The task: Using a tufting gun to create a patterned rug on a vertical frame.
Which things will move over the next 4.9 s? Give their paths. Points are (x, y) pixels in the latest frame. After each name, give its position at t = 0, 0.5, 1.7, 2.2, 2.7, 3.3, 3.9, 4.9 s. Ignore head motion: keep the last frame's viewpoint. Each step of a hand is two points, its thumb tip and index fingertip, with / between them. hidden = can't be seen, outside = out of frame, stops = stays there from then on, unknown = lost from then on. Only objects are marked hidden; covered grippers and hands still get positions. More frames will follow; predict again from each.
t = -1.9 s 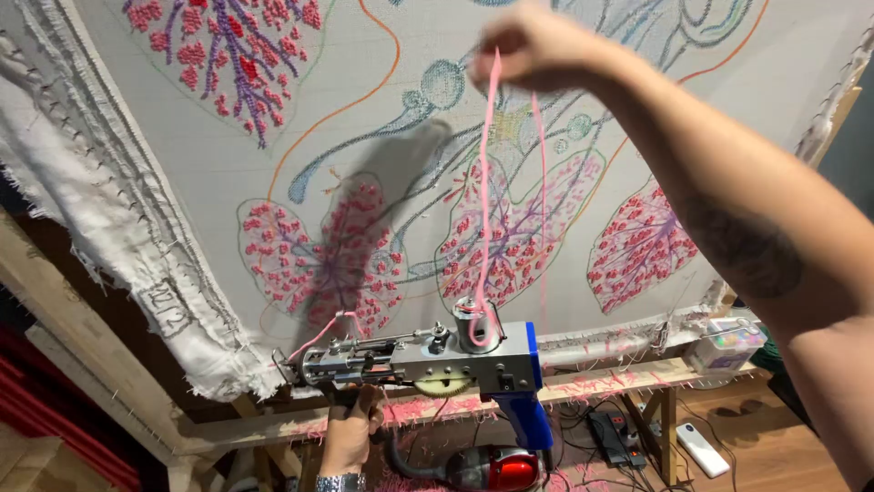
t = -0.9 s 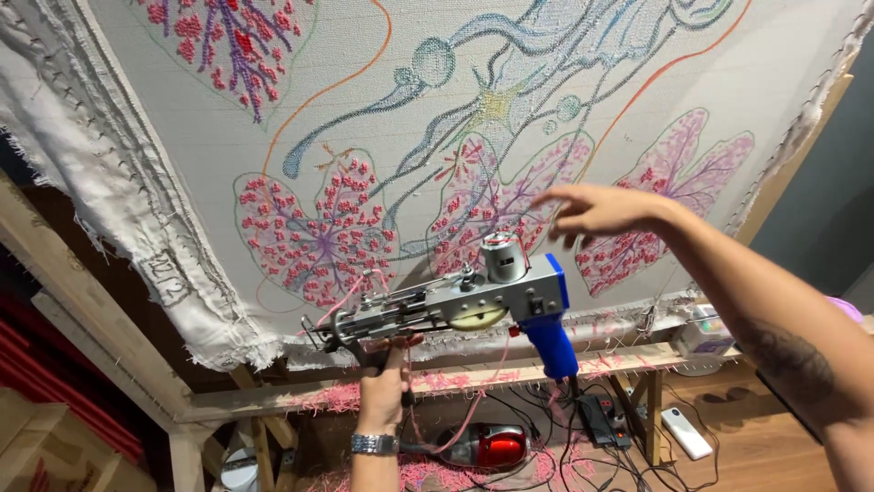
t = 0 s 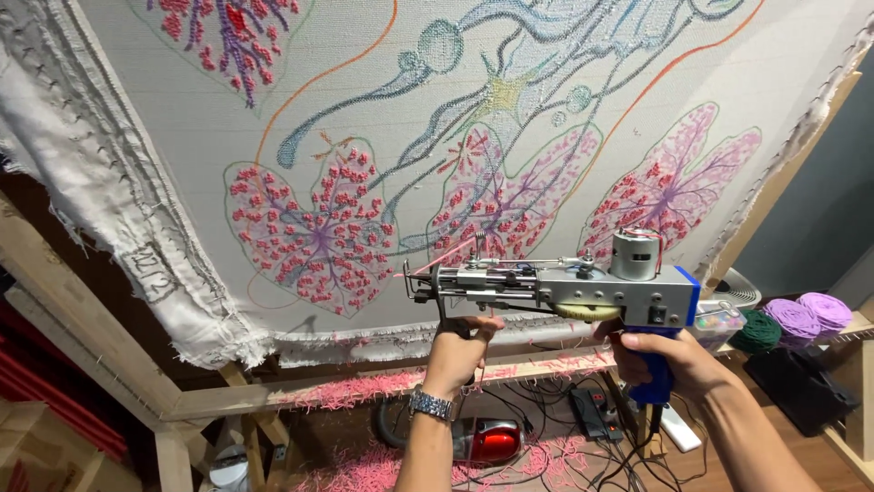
silver and blue tufting gun: (584, 291) (611, 298) (610, 259) (594, 247) (563, 239) (568, 234) (641, 267) (682, 283)
pink yarn strand: (451, 254) (468, 242) (531, 295) (526, 287) (508, 283) (525, 272) (540, 320) (596, 311)
left hand: (495, 324)/(502, 325) (518, 314)/(521, 312) (505, 262)/(497, 256) (497, 249)/(486, 242) (483, 236)/(472, 229) (486, 234)/(476, 227) (562, 276)/(569, 281) (511, 206)/(508, 210)
right hand: (625, 339)/(605, 337) (650, 351)/(639, 351) (619, 313)/(621, 312) (595, 296)/(599, 291) (562, 294)/(563, 287) (569, 291)/(574, 288) (656, 336)/(661, 330) (687, 344)/(675, 333)

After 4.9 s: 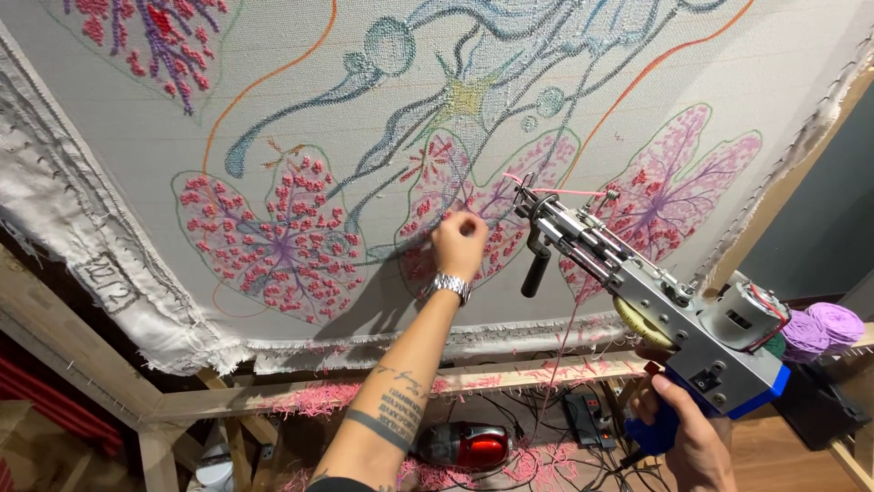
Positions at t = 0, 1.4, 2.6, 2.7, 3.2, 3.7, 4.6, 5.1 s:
silver and blue tufting gun: (658, 309) (627, 323) (624, 289) (621, 285) (593, 272) (550, 246) (552, 241) (575, 253)
pink yarn strand: (565, 335) (502, 356) (536, 322) (535, 321) (521, 311) (495, 298) (498, 291) (510, 302)
left hand: (481, 218)/(479, 222) (517, 330)/(511, 327) (527, 276)/(507, 296) (522, 273)/(503, 293) (500, 260)/(492, 280) (479, 236)/(476, 244) (482, 231)/(480, 243) (500, 251)/(510, 236)
right hand: (659, 378)/(650, 364) (649, 397)/(622, 373) (638, 363)/(632, 352) (636, 359)/(635, 354) (608, 341)/(605, 333) (557, 313)/(557, 294) (559, 308)/(558, 297) (590, 317)/(591, 311)

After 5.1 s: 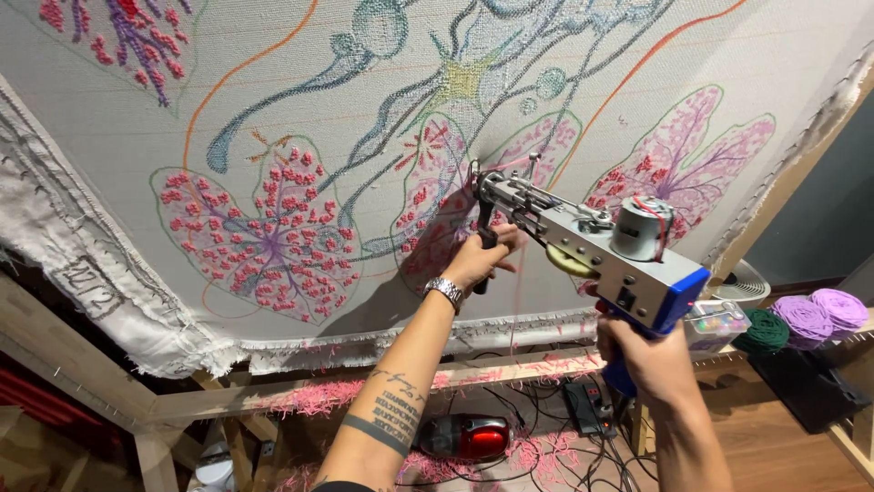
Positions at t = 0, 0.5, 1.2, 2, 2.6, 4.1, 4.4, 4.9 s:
silver and blue tufting gun: (587, 249) (653, 273) (630, 271) (602, 258) (559, 238) (657, 270) (663, 274) (653, 278)
pink yarn strand: (516, 301) (548, 316) (528, 316) (516, 310) (512, 285) (556, 308) (545, 318) (546, 320)
left hand: (505, 246)/(515, 230) (562, 272)/(564, 274) (537, 273)/(544, 273) (534, 266)/(530, 271) (520, 235)/(513, 236) (547, 256)/(564, 250) (548, 279)/(558, 282) (543, 292)/(557, 287)
right hand: (605, 319)/(606, 312) (681, 360)/(683, 352) (654, 353)/(640, 338) (617, 331)/(614, 325) (563, 310)/(559, 299) (681, 357)/(685, 350) (688, 363)/(689, 355) (679, 366)/(679, 362)

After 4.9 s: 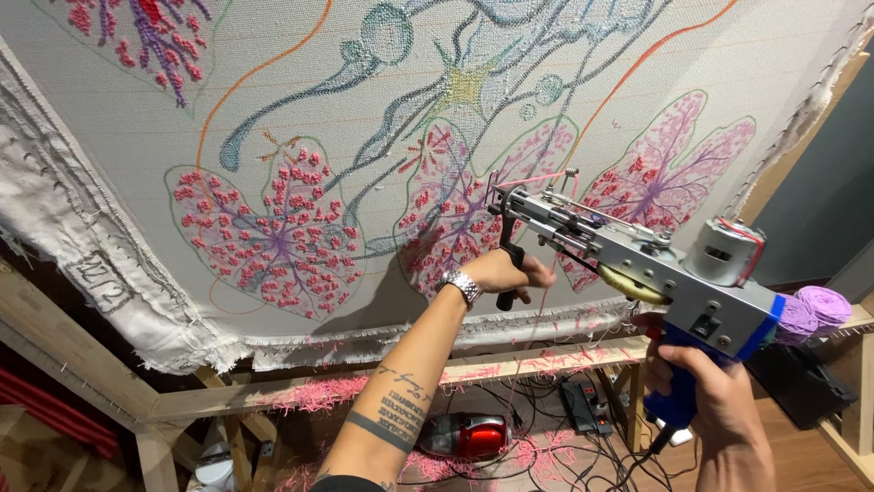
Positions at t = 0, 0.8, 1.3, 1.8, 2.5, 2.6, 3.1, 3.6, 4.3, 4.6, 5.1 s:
silver and blue tufting gun: (642, 268) (583, 238) (559, 232) (551, 231) (593, 244) (611, 250) (634, 252) (640, 256) (603, 252) (582, 240) (561, 234)
pink yarn strand: (542, 312) (520, 295) (510, 280) (508, 282) (527, 295) (527, 300) (531, 309) (525, 309) (520, 309) (514, 297) (509, 282)
left hand: (539, 284)/(551, 280) (532, 238)/(531, 243) (518, 231)/(516, 238) (517, 228)/(510, 230) (539, 248)/(541, 246) (543, 249)/(554, 252) (548, 263)/(552, 265) (550, 264)/(546, 267) (540, 269)/(536, 271) (533, 245)/(528, 246) (519, 229)/(511, 230)
right hand: (668, 348)/(668, 345) (598, 307)/(591, 298) (568, 297)/(558, 287) (559, 293)/(554, 286) (613, 317)/(607, 310) (629, 326)/(630, 321) (655, 330)/(643, 310) (659, 333)/(654, 320) (622, 323)/(616, 316) (599, 308)/(593, 296) (565, 297)/(556, 285)

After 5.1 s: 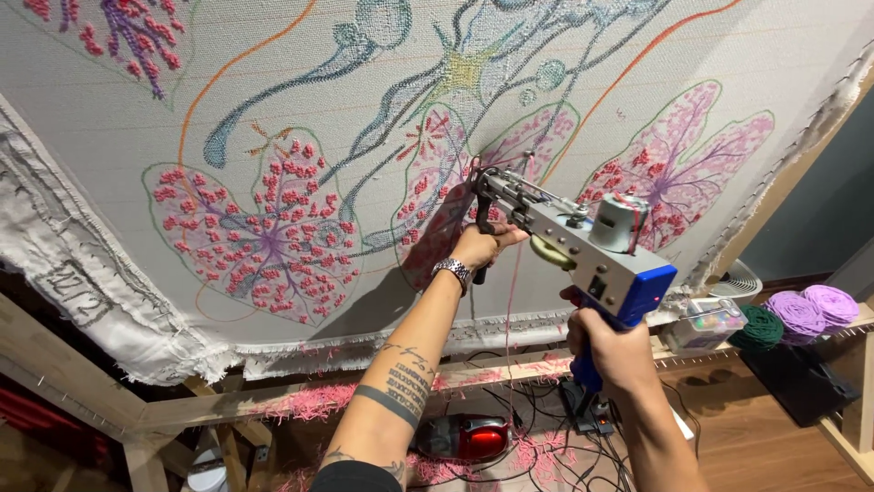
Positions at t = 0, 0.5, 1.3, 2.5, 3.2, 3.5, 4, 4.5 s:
silver and blue tufting gun: (571, 241) (570, 234) (659, 264) (603, 248) (572, 229) (579, 230) (641, 260) (671, 271)
pink yarn strand: (513, 290) (525, 289) (551, 317) (526, 304) (517, 284) (498, 287) (538, 312) (573, 306)
left hand: (525, 234)/(516, 234) (527, 231)/(521, 232) (568, 260)/(574, 267) (546, 257)/(543, 258) (528, 232)/(524, 233) (533, 231)/(528, 234) (558, 256)/(570, 263) (556, 249)/(559, 241)
right hand: (576, 311)/(566, 297) (581, 307)/(571, 297) (686, 354)/(683, 346) (622, 324)/(620, 316) (584, 304)/(573, 294) (588, 300)/(577, 290) (664, 345)/(668, 338) (687, 364)/(667, 329)

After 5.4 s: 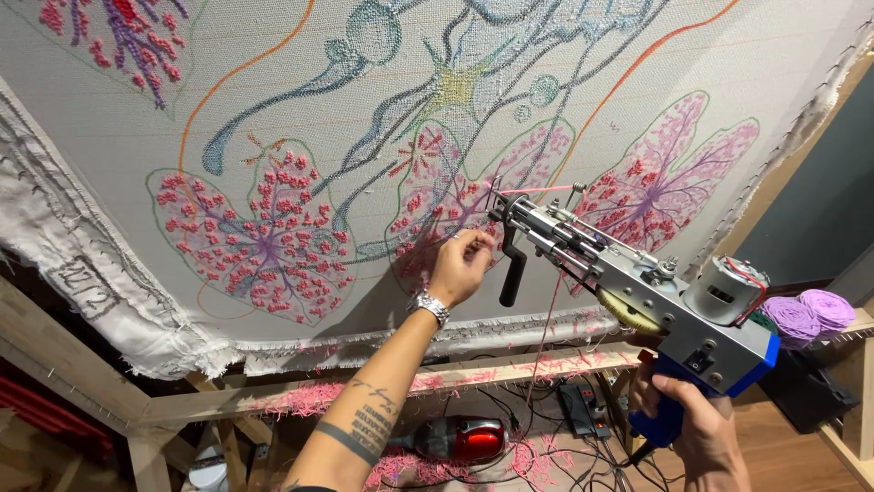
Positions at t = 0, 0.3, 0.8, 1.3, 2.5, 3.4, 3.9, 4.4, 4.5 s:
silver and blue tufting gun: (639, 294) (636, 295) (636, 301) (637, 304) (597, 263) (553, 236) (579, 236) (650, 266) (661, 268)
pink yarn strand: (549, 314) (541, 319) (541, 323) (529, 340) (524, 307) (511, 288) (519, 283) (538, 312) (542, 309)
left hand: (488, 248)/(491, 244) (529, 273)/(531, 252) (544, 284)/(534, 286) (538, 302)/(543, 303) (525, 255)/(517, 265) (508, 230)/(499, 223) (527, 231)/(517, 236) (553, 256)/(564, 259) (552, 255)/(565, 258)
right hand: (660, 379)/(648, 359) (661, 381)/(641, 354) (664, 387)/(638, 357) (671, 394)/(649, 361) (614, 340)/(608, 325) (556, 305)/(552, 295) (589, 311)/(582, 294) (670, 353)/(668, 345) (681, 356)/(680, 343)

